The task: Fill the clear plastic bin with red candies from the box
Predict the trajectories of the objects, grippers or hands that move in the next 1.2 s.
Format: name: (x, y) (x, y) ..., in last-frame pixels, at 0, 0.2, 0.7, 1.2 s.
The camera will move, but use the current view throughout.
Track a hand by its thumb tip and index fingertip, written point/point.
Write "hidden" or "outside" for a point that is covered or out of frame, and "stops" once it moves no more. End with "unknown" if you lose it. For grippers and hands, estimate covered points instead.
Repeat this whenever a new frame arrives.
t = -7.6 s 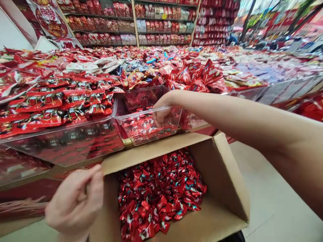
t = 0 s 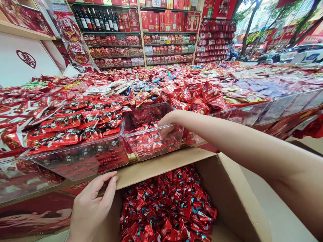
right hand: (159, 139)/(166, 138) (158, 138)/(165, 137) (149, 112)/(148, 115) (148, 204)/(148, 196)

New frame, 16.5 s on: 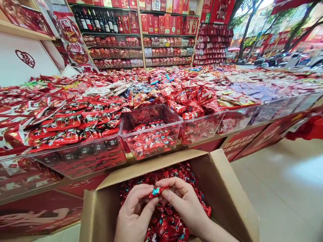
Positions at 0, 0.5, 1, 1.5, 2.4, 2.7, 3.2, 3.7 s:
red wrapped candy with a blue patch: (156, 192) (154, 207) (152, 189) hidden hidden hidden hidden hidden
left hand: (158, 199)/(156, 193) (152, 199)/(147, 191) (117, 187)/(117, 178) (117, 177)/(118, 170) stops
right hand: (163, 193)/(160, 187) (162, 219)/(154, 212) (167, 193)/(162, 192) (152, 115)/(153, 116) (162, 126)/(160, 125) (156, 133)/(155, 133) (155, 137)/(156, 135) (159, 142)/(164, 141)

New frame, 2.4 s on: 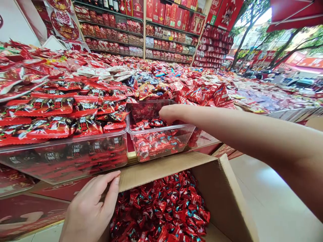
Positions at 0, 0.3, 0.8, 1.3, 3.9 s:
right hand: (169, 123)/(166, 122) (163, 131)/(160, 130) (162, 135)/(162, 133) (168, 141)/(172, 140) unknown

